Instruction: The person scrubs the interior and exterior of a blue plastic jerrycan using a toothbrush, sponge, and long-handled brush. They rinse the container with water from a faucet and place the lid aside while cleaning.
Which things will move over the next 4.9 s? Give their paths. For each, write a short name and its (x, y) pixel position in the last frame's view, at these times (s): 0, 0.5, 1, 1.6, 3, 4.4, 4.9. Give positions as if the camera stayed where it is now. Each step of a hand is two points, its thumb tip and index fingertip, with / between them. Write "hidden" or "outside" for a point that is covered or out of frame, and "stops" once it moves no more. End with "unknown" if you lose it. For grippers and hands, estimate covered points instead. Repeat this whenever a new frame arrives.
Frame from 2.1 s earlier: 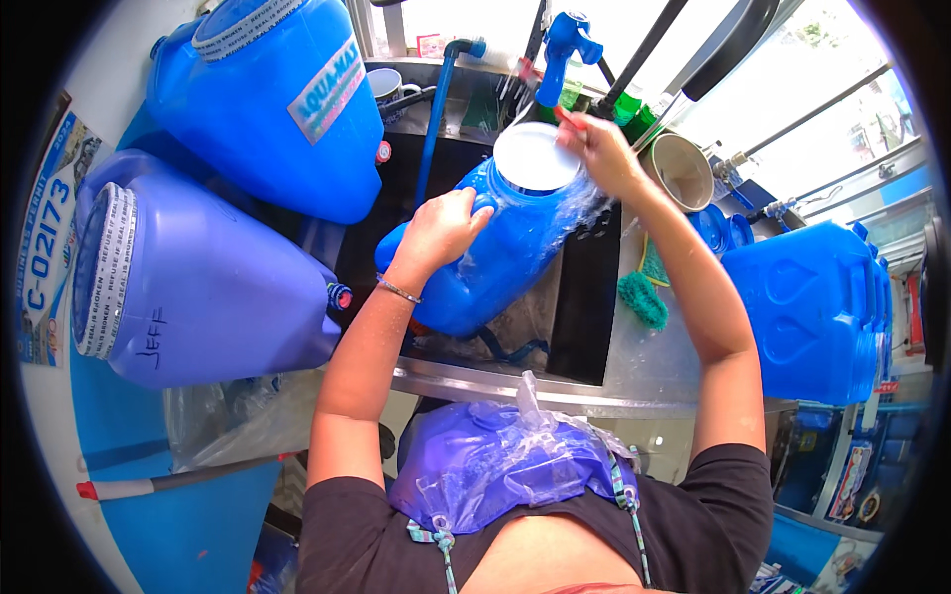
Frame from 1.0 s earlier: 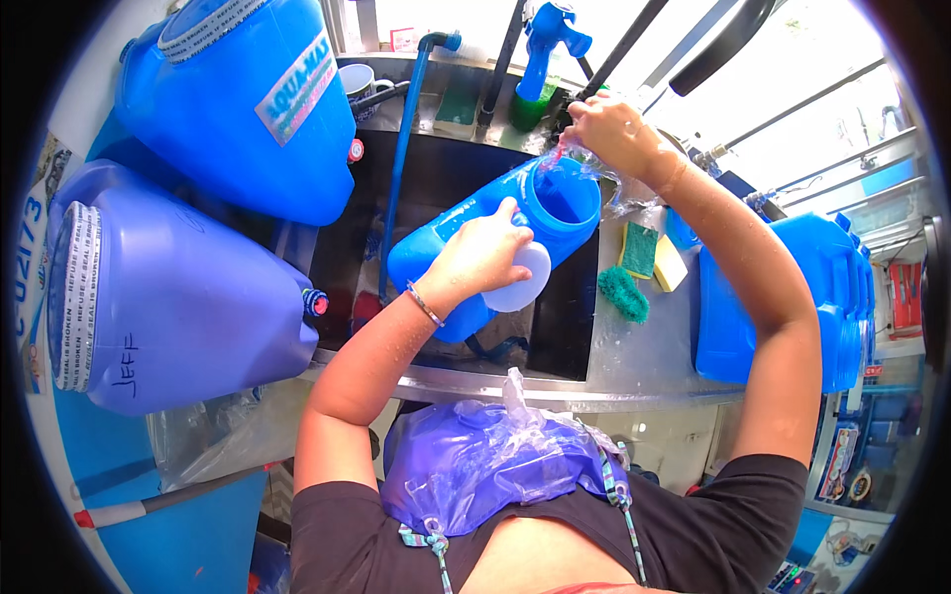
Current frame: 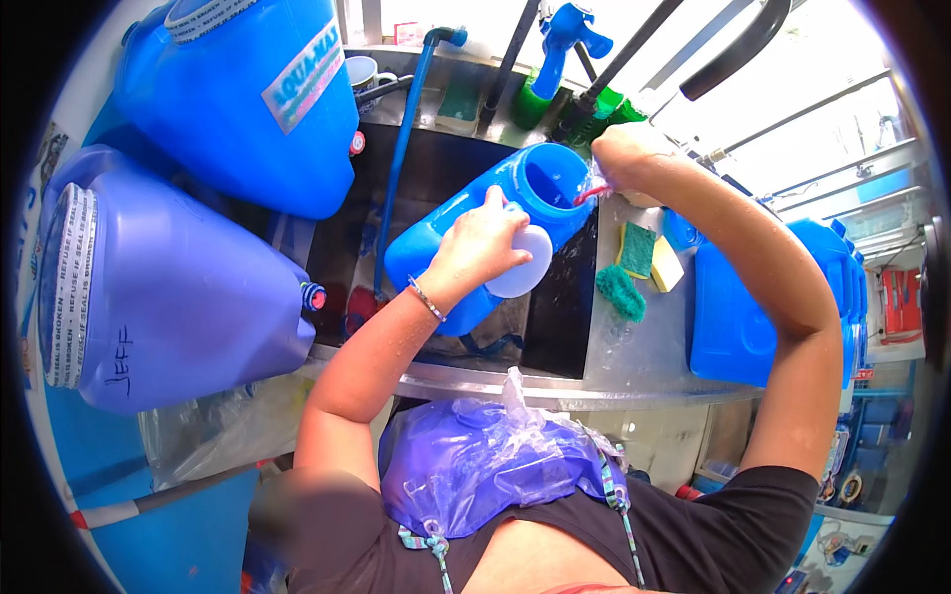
blue plastic jerrycan: (484, 242) (492, 240) (488, 238) (482, 231) (465, 220) (465, 218) (477, 220)
round white lid: (519, 261) (504, 261) (501, 260) (513, 250) (591, 144) (690, 216) (691, 220)
red toothbrush: (593, 192) (557, 183) (551, 162) (559, 180) (662, 181) stops
left hand: (526, 262)/(518, 232) (507, 263)/(509, 232) (503, 262)/(499, 231) (518, 247)/(507, 217) (456, 185)/(437, 164) (444, 185)/(421, 174) (466, 184)/(446, 184)
right hand: (615, 163)/(611, 155) (580, 163)/(571, 165) (570, 162)/(559, 166) (606, 174)/(600, 172) (586, 178)/(582, 171) (660, 225)/(675, 211) (617, 241)/(621, 225)

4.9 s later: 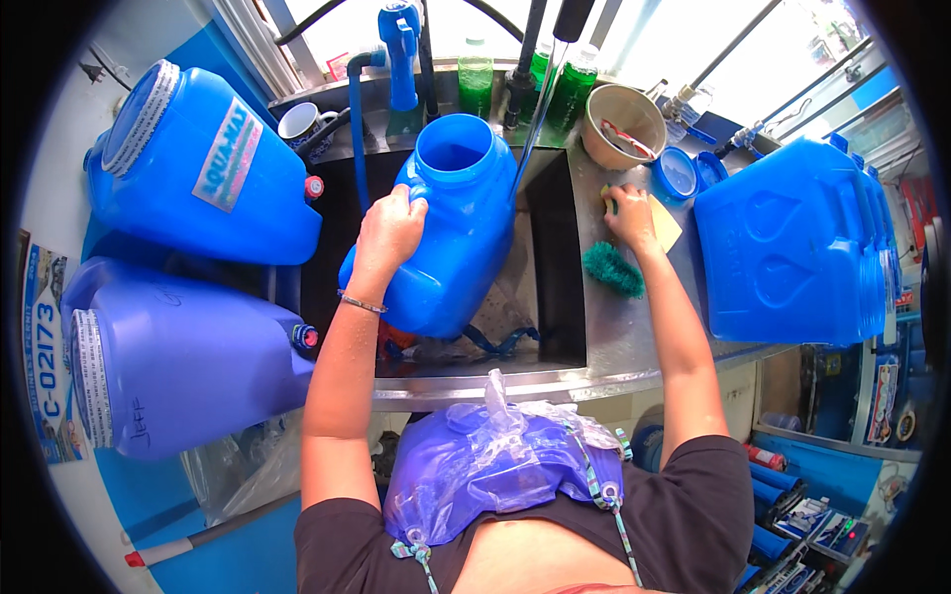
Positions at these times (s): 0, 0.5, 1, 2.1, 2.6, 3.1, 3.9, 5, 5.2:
blue plastic jerrycan: (441, 230) (439, 242) (424, 273) (410, 273) (412, 277) (415, 275) (421, 267) (409, 248) (401, 259)
green and yellow scouring sponge: (611, 200) (519, 173) (419, 254) (403, 240) (416, 243) (435, 244) (426, 237) (391, 281) (476, 223)
pale yellow sponge: (664, 224) (664, 224) (664, 224) (664, 224) (664, 224) (664, 224) (642, 212) (389, 324) (476, 228)
green dish soap bottle: (474, 80) (474, 80) (474, 80) (444, 137) (462, 163) (487, 75) (481, 85) stops
left hand: (419, 199)/(405, 203) (432, 222)/(409, 221) (442, 197)/(409, 152) (389, 230)/(375, 228) (397, 231)/(385, 226) (409, 230)/(400, 224) (392, 227)/(389, 218) (376, 190)/(366, 200) (379, 189)/(371, 199)
right hand: (603, 212)/(603, 195) (506, 178)/(506, 166) (426, 251)/(418, 246) (462, 131)/(448, 110) (487, 159)/(464, 149) (469, 102)/(499, 82) (638, 227)/(642, 196) (395, 339)/(389, 296) (462, 235)/(482, 217)

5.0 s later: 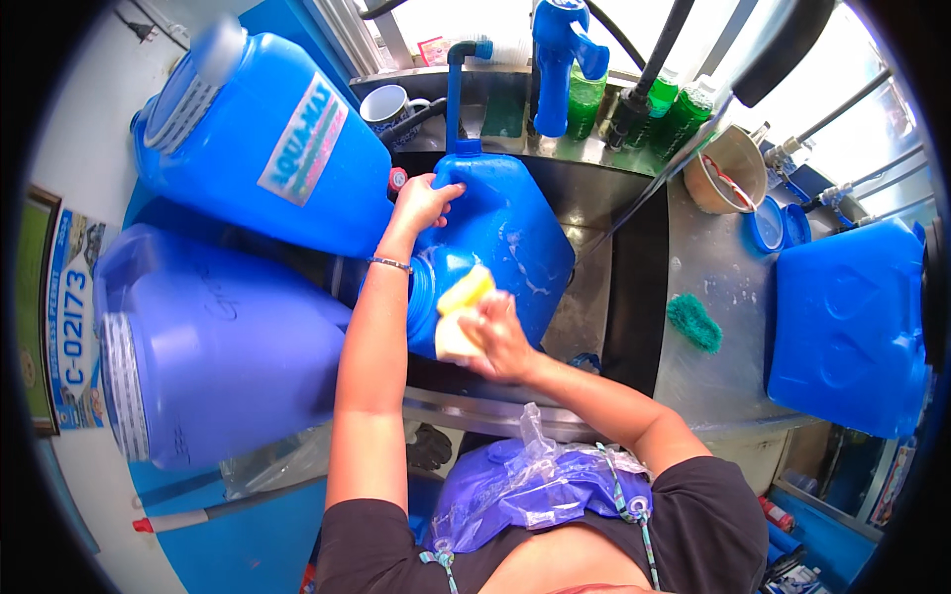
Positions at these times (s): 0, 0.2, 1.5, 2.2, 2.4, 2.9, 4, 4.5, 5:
blue plastic jerrycan: (487, 252) (478, 263) (481, 290) (473, 298) (486, 303) (482, 305) (487, 304) (488, 329) (488, 337)
green and yellow scouring sponge: (467, 290) (560, 237) (535, 188) (555, 226) (553, 207) (521, 248) (557, 235) (586, 290) (566, 272)
pale yellow sponge: (458, 336) (559, 244) (526, 210) (559, 231) (564, 216) (512, 278) (562, 246) (586, 300) (572, 281)
left hand: (462, 187)/(450, 195) (466, 187)/(455, 195) (483, 238)/(466, 232) (489, 276)/(473, 251) (524, 287)/(505, 259) (466, 301)/(437, 280) (451, 308)/(428, 309) (448, 391)/(412, 371) (436, 375)/(411, 373)
right hand: (459, 345)/(461, 302) (542, 246)/(565, 229) (511, 237)/(515, 199) (557, 231)/(540, 224) (557, 213)/(528, 194) (525, 282)/(519, 249) (561, 242)/(548, 227) (581, 287)/(577, 274) (566, 270)/(566, 263)

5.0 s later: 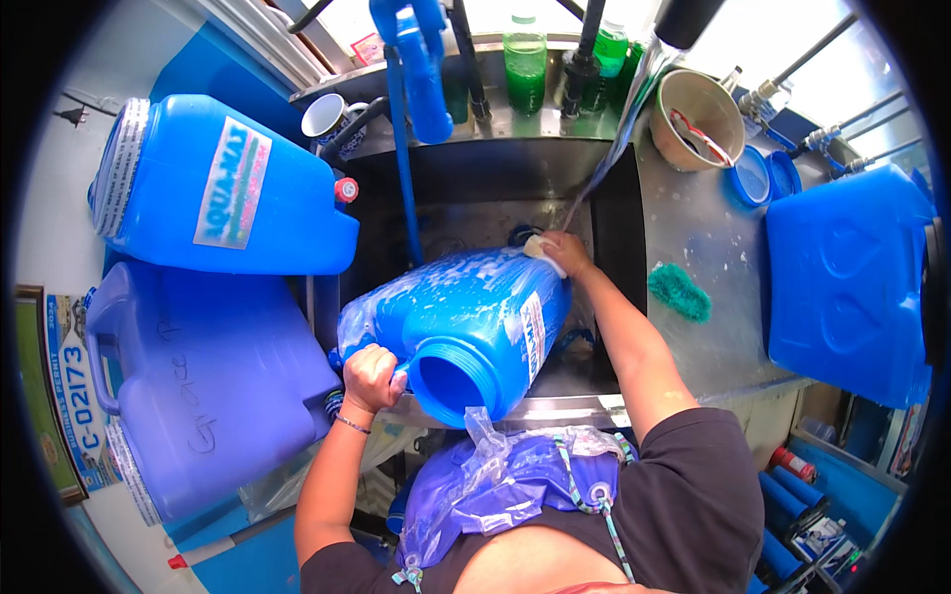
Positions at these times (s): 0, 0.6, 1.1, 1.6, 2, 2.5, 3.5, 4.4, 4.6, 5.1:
blue plastic jerrycan: (458, 327) (458, 329) (453, 329) (446, 331) (442, 325) (447, 274) (524, 264) (552, 278) stops
green and yellow scouring sponge: (538, 247) (553, 249) (572, 284) (551, 256) (522, 180) (703, 233) stops
pale yellow sponge: (545, 255) (560, 257) (575, 296) (562, 271) (527, 188) (562, 200) (657, 239) stops
long blue-handled brush: (406, 186) (406, 186) (406, 186) (406, 186) (406, 186) (406, 186) (406, 186) (418, 170) (413, 173) (413, 176)
left hand: (410, 371)/(388, 371) (409, 367)/(387, 370) (405, 363)/(384, 363) (406, 358)/(385, 358) (398, 328)/(386, 336) (450, 234)/(426, 222) (494, 211)/(474, 193) (436, 190)/(421, 181) (427, 185)/(421, 189) (427, 225)/(417, 216)
right hand: (542, 243)/(542, 236) (554, 241)/(550, 247) (572, 278)/(572, 280) (542, 254)/(554, 258) (522, 193)/(544, 184) (597, 179)/(601, 172) (574, 265)/(582, 211) (558, 274)/(572, 240) (559, 280)/(574, 246) (503, 216)/(496, 185)

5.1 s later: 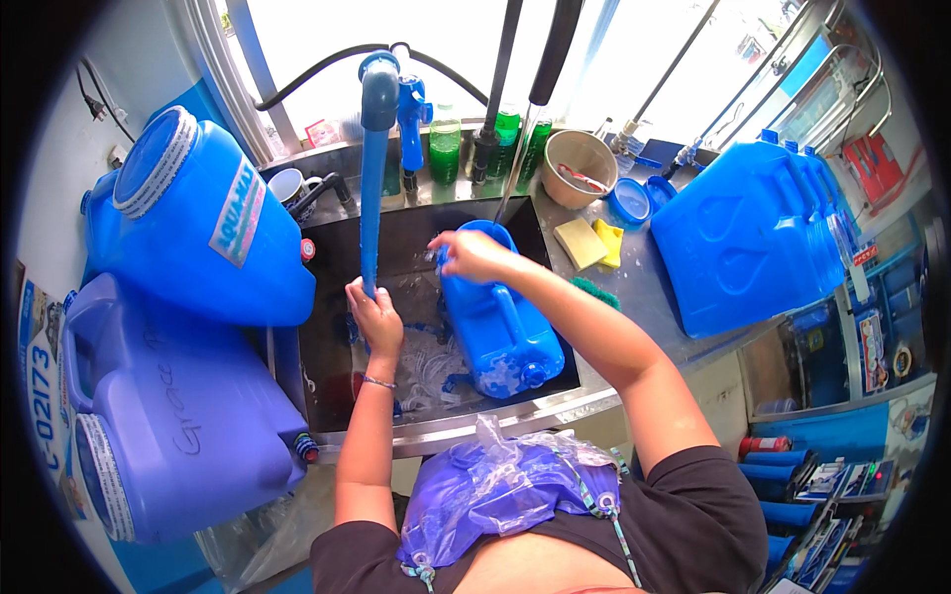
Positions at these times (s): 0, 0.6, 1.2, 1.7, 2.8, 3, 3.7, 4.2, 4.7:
blue plastic jerrycan: (498, 315) (498, 315) (493, 308) (459, 300) (464, 291) (458, 290) (435, 294) (437, 293) (443, 295)
long blue-handled brush: (370, 238) (598, 242) (645, 194) (554, 189) (537, 192) (539, 175) (524, 194) (535, 162) (523, 187)
left hand: (379, 286)/(369, 280) (521, 322)/(529, 309) (517, 298)/(517, 298) (486, 288)/(468, 279) (483, 277)/(456, 260) (478, 277)/(449, 260) (453, 276)/(423, 264) (452, 276)/(417, 267) (465, 273)/(436, 260)
right hand: (443, 271)/(433, 247) (727, 184)/(725, 202) (799, 142)/(784, 162) (575, 174)/(575, 156) (537, 171)/(530, 171) (526, 163)/(532, 184) (526, 152)/(529, 176) (527, 137)/(529, 164) (498, 175)/(512, 202)

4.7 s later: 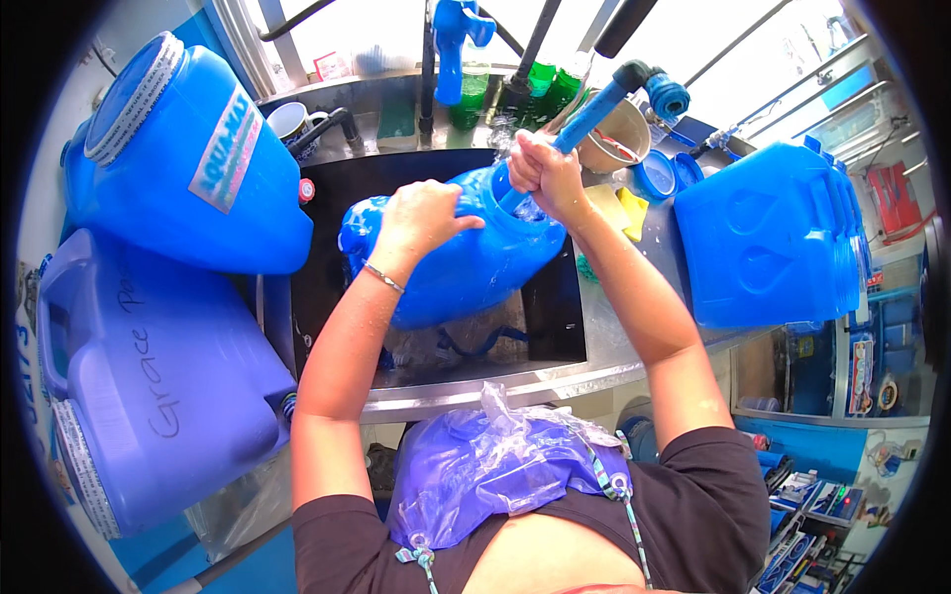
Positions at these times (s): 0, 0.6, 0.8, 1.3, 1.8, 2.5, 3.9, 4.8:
long blue-handled brush: (562, 144) (548, 129) (552, 122) (560, 134) (552, 137) (609, 131) (548, 151) (581, 160)
right hand: (530, 126)/(541, 157) (520, 105)/(531, 141) (518, 102)/(525, 133) (522, 116)/(531, 144) (528, 110)/(536, 140) (696, 63)/(684, 93) (524, 133)/(533, 168) (573, 119)/(576, 155)

